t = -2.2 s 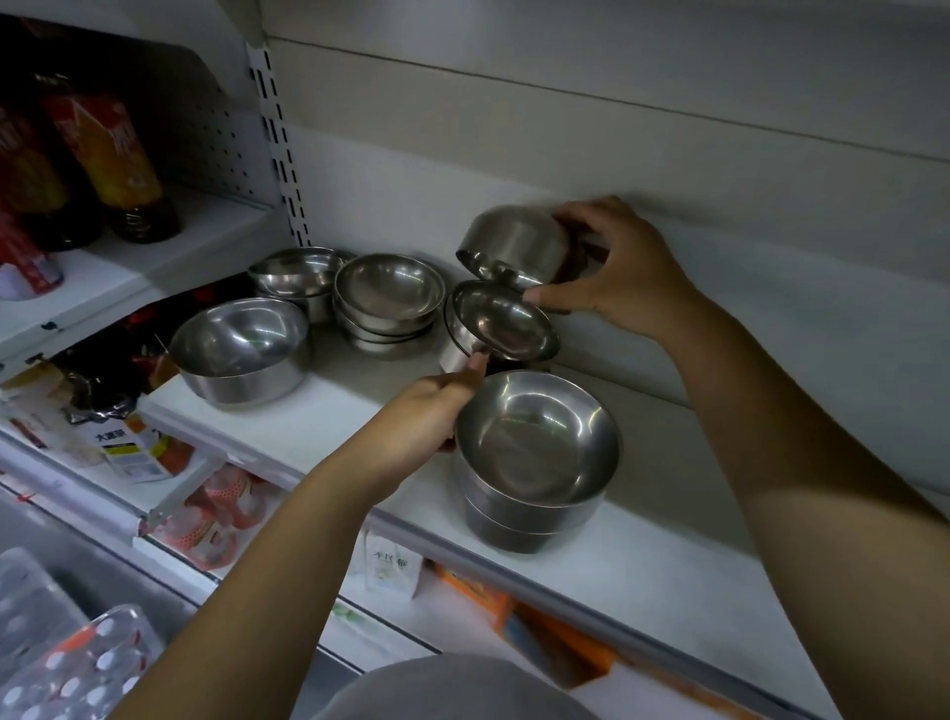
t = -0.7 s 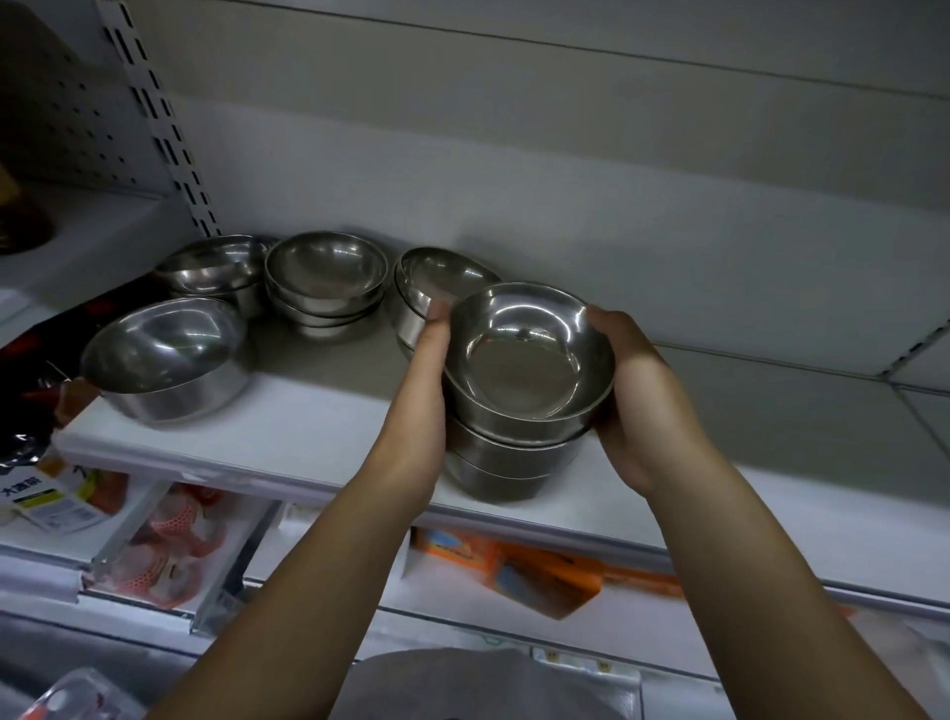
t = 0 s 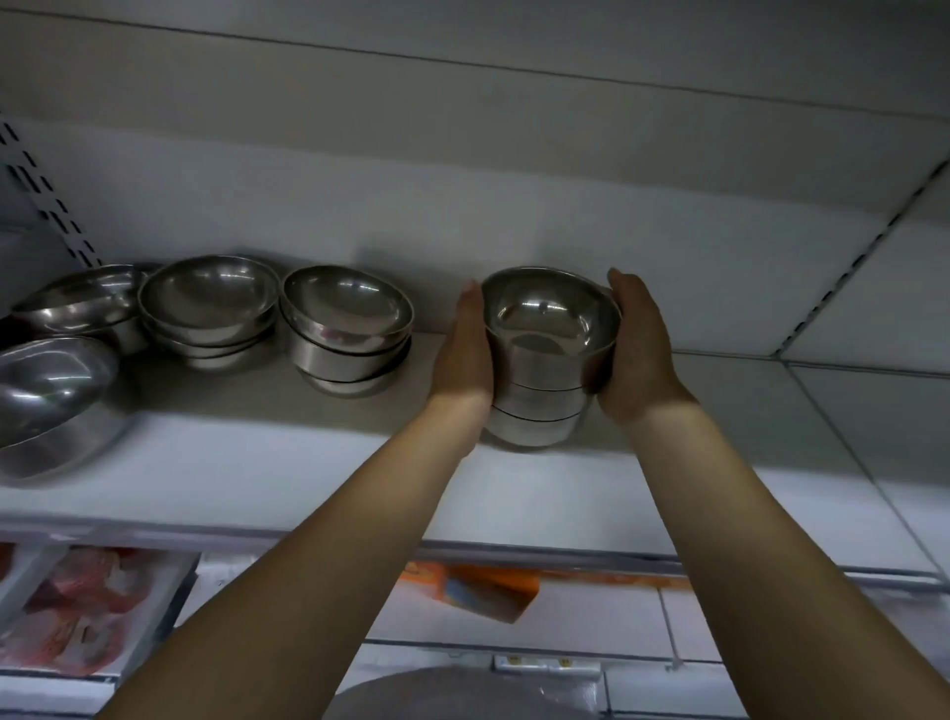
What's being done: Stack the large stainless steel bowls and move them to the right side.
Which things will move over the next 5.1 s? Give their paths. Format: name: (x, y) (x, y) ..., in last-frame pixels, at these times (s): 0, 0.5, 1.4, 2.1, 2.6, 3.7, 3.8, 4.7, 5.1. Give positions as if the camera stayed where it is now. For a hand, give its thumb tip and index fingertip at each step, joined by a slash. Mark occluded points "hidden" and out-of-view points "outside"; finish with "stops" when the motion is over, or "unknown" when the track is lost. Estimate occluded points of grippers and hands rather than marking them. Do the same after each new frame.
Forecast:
pair of nested large steel bowls: (537, 407) (541, 384) (536, 375) (536, 375) (536, 375) (536, 375) (536, 375) (532, 389) (603, 416)
large steel bowl: (548, 327) (551, 308) (539, 316) (539, 316) (539, 316) (539, 316) (539, 316) (541, 346) (626, 369)
large steel bowl: (341, 355) (341, 355) (346, 355) (306, 288) (197, 271) (543, 238) (549, 252) (556, 272) (627, 277)
small steel bowl: (346, 307) (346, 307) (346, 294) (404, 236) (369, 328) (338, 326) stops
left hand: (478, 270)/(496, 302) (426, 307)/(459, 355) (284, 308)/(302, 325) (243, 296)/(244, 314) (125, 288)/(129, 300) (504, 260)/(495, 232) (510, 278)/(504, 248) (484, 261)/(517, 272) (564, 262)/(576, 263)
right hand: (604, 274)/(573, 296) (623, 309)/(585, 309) (364, 332)/(361, 332) (396, 294)/(398, 285) (367, 364)/(366, 363) (576, 272)/(605, 222) (582, 288)/(611, 241) (638, 297)/(574, 300) (729, 319)/(660, 308)

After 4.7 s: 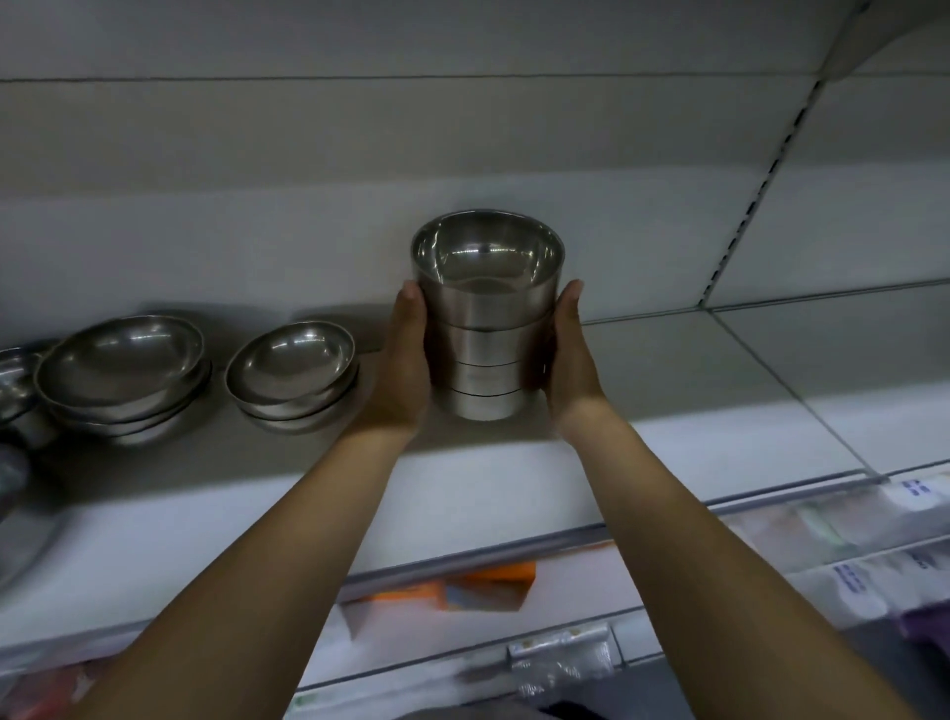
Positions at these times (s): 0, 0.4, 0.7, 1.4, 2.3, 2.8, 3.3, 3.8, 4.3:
pair of nested large steel bowls: (487, 389) (562, 401) (803, 437) outside outside outside outside outside outside
large steel bowl: (487, 347) (572, 354) (846, 377) outside outside outside outside outside outside
large steel bowl: (487, 269) (587, 262) (932, 277) outside outside outside outside outside outside
left hand: (413, 274)/(448, 277) (491, 263)/(504, 258) (699, 283)/(774, 284) outside outside outside outside outside outside
right hand: (568, 281)/(509, 294) (652, 287)/(590, 287) (949, 297)/(815, 296) outside outside outside outside outside outside

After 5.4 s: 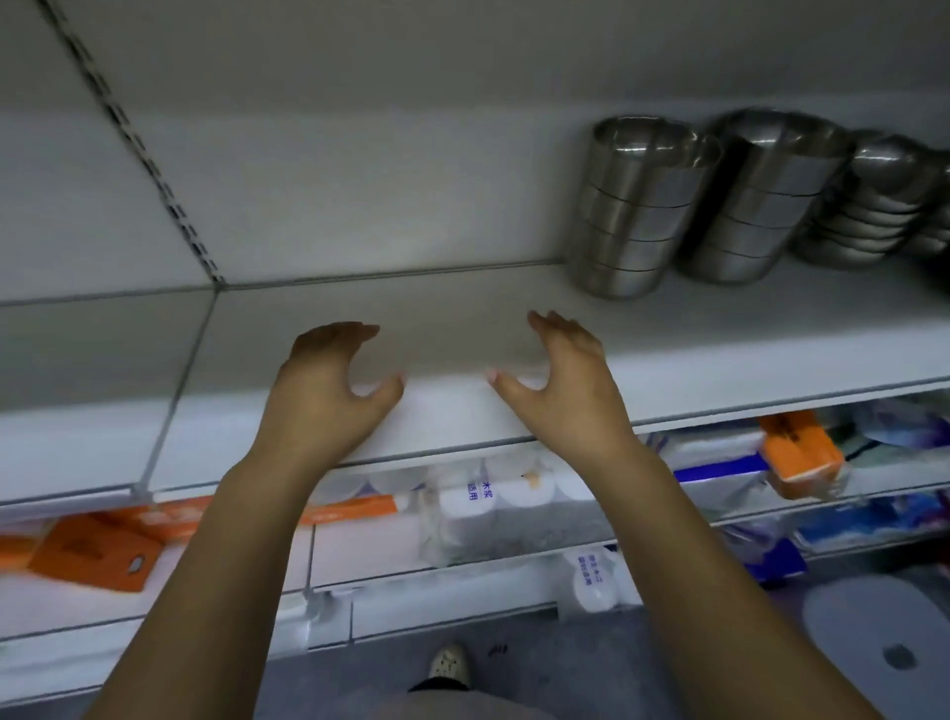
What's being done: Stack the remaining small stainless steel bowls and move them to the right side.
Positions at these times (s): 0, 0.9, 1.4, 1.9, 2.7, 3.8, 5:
left hand: (400, 374)/(375, 329) outside outside outside outside outside outside
right hand: (490, 367)/(531, 311) outside outside outside outside outside outside

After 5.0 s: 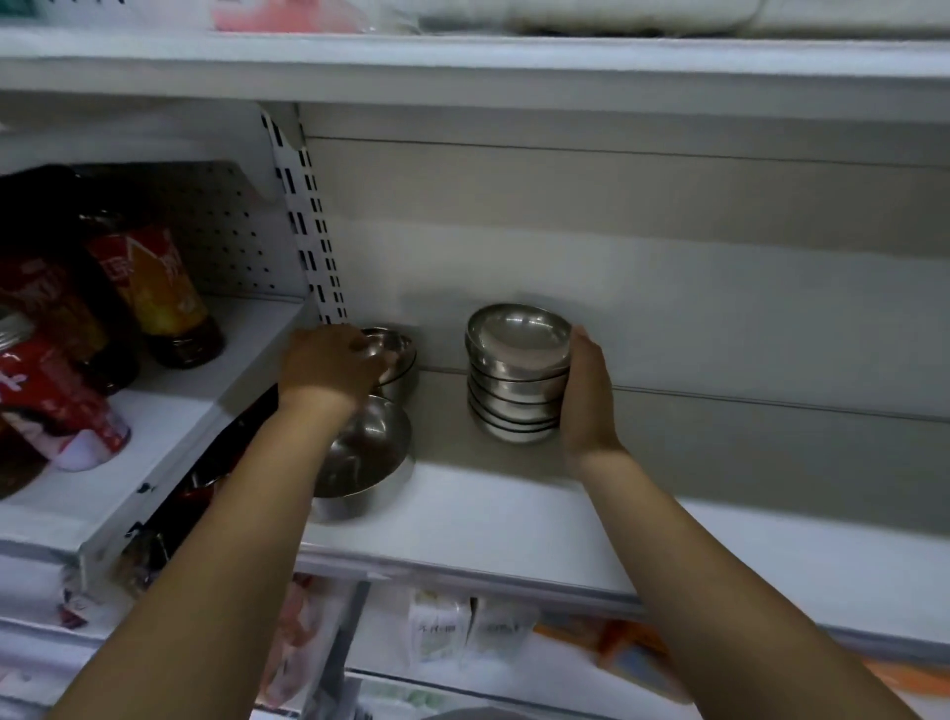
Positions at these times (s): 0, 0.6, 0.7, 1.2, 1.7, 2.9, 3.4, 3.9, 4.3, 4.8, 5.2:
small steel bowl: (515, 419) (511, 419) (511, 419) (511, 419) (515, 418) (663, 495) outside hidden outside outside outside
small steel bowl: (515, 435) (510, 434) (510, 434) (510, 434) (514, 433) (659, 510) outside outside outside outside outside
stack of small steel bowls: (518, 356) (496, 374) (496, 374) (496, 374) (510, 391) (811, 472) hidden hidden hidden hidden hidden
small steel bowl: (380, 349) (391, 293) (425, 276) (526, 322) (521, 323) (701, 367) outside hidden hidden outside outside
left hand: (394, 347)/(369, 361) (400, 320)/(400, 316) (422, 308)/(426, 299) (515, 357)/(516, 348) (462, 308)/(509, 334) (648, 352)/(646, 354) outside unknown
right hand: (571, 326)/(544, 334) (563, 317)/(528, 329) (568, 319)/(526, 331) (594, 312)/(553, 320) (588, 297)/(533, 319) (808, 374)/(714, 369) outside unknown

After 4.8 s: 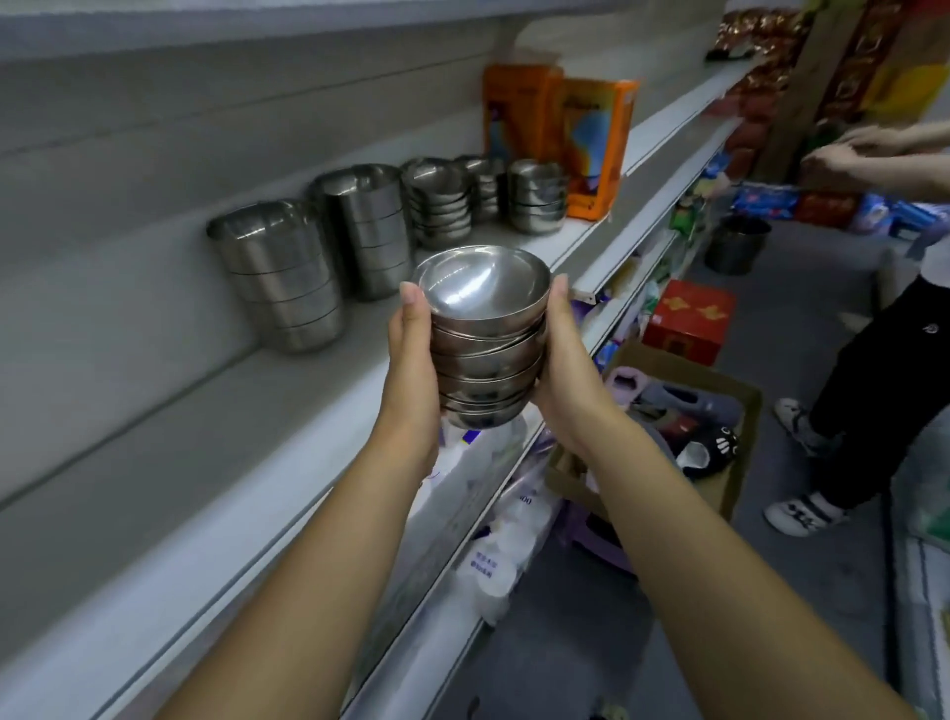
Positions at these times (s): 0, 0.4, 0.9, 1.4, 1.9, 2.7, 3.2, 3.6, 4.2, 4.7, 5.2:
small steel bowl: (484, 410) (540, 326) (512, 269) (505, 254) (510, 252) (510, 252) (511, 250) (515, 246) (524, 241) stops
small steel bowl: (484, 422) (541, 334) (512, 277) (507, 263) (513, 261) (513, 261) (516, 255) (522, 247) stops
stack of small steel bowls: (485, 367) (554, 271) (523, 217) (517, 200) (525, 183) (525, 183) (511, 187) (507, 194) (498, 204) stops
small steel bowl: (481, 288) (522, 227) (501, 192) (487, 186) (491, 177) (527, 187) (550, 162) (550, 162) (536, 173) stops
left hand: (415, 281)/(447, 289) (502, 212)/(488, 240) (489, 175)/(474, 203) (493, 170)/(463, 198) (511, 207)/(459, 200) (525, 210)/(461, 199) (518, 210)/(465, 193) (526, 207)/(464, 205) (523, 223)/(467, 206) (530, 216)/(467, 201) (524, 218)/(473, 199)
right hand: (557, 280)/(517, 294) (585, 199)/(526, 240) (545, 175)/(521, 190) (525, 170)/(506, 183) (520, 180)/(517, 169) (494, 167)/(493, 167) (528, 180)/(508, 179) (533, 176)/(511, 175) (541, 190)/(546, 198) (565, 160)/(558, 167) (534, 205)/(515, 209)

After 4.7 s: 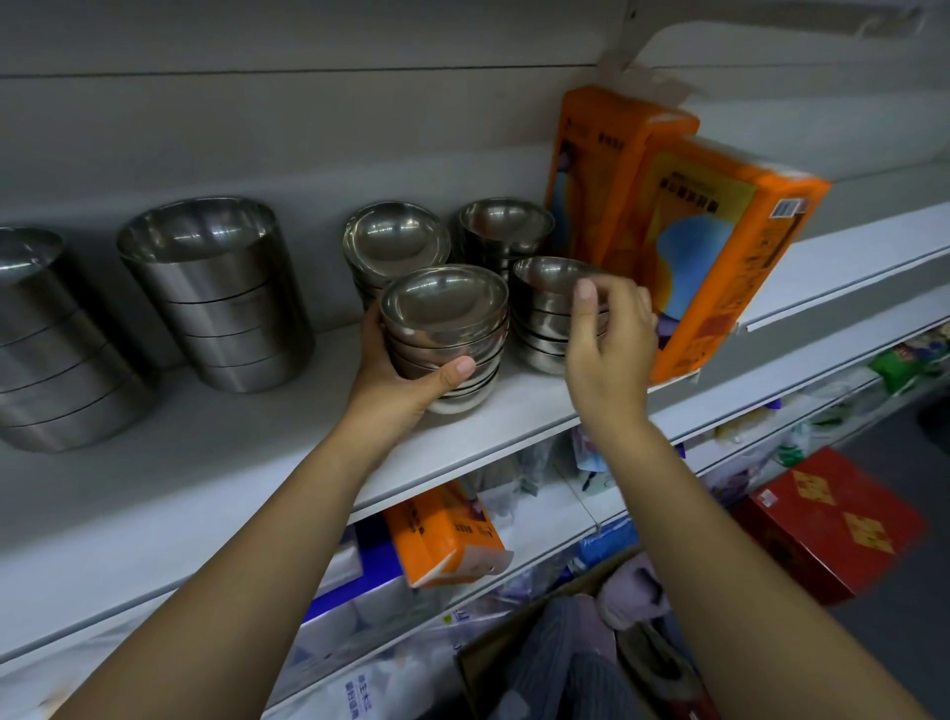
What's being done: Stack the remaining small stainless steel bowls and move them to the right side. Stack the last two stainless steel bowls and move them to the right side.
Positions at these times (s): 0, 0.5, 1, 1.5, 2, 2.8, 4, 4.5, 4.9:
small steel bowl: (462, 395) (453, 398) (463, 398) (463, 399) (464, 398) (400, 422) hidden hidden hidden
small steel bowl: (460, 407) (452, 408) (461, 409) (460, 410) (461, 410) (401, 443) hidden hidden hidden
stack of small steel bowls: (445, 321) (446, 321) (448, 321) (439, 322) (441, 320) (399, 351) hidden hidden hidden
left hand: (471, 368)/(404, 297) (466, 365)/(413, 298) (454, 394)/(419, 317) (450, 392)/(422, 340) (452, 388)/(418, 336) (86, 613)/(58, 530) unknown
right hand: (586, 289)/(576, 295) (507, 344)/(497, 328) (503, 334)/(494, 322) (495, 330)/(486, 316) (500, 324)/(494, 318) (250, 517)/(312, 461) unknown

